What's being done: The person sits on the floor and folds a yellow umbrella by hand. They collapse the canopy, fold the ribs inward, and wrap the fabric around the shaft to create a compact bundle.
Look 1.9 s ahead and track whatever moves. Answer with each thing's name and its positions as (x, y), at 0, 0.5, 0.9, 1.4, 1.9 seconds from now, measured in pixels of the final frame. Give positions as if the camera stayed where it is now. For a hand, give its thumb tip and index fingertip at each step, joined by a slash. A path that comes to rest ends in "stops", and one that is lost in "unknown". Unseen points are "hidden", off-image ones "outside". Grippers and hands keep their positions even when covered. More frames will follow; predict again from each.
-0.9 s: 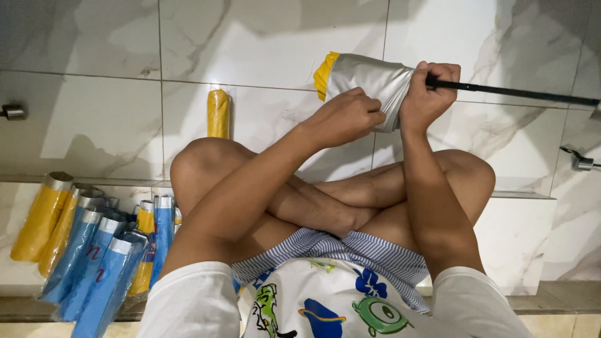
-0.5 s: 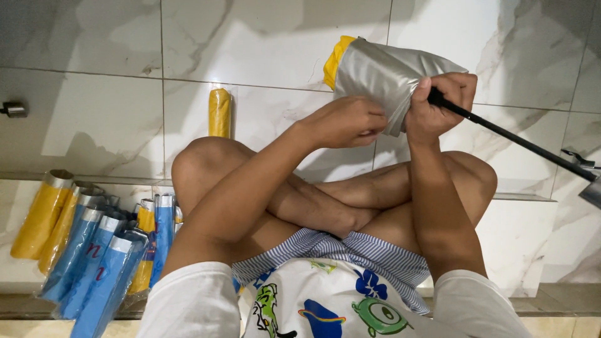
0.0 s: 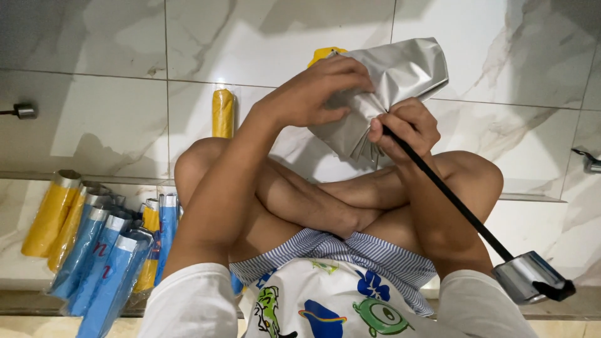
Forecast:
yellow and silver folding umbrella: (380, 99) (385, 86) (391, 84) (372, 95) (326, 41)
left hand: (350, 110)/(372, 92) (371, 127)/(374, 104) (376, 124)/(386, 104) (372, 91)/(370, 82) (297, 22)/(300, 16)
right hand: (375, 119)/(382, 117) (368, 118)/(373, 122) (362, 123)/(373, 120) (369, 93)/(394, 71) (420, 68)/(427, 65)

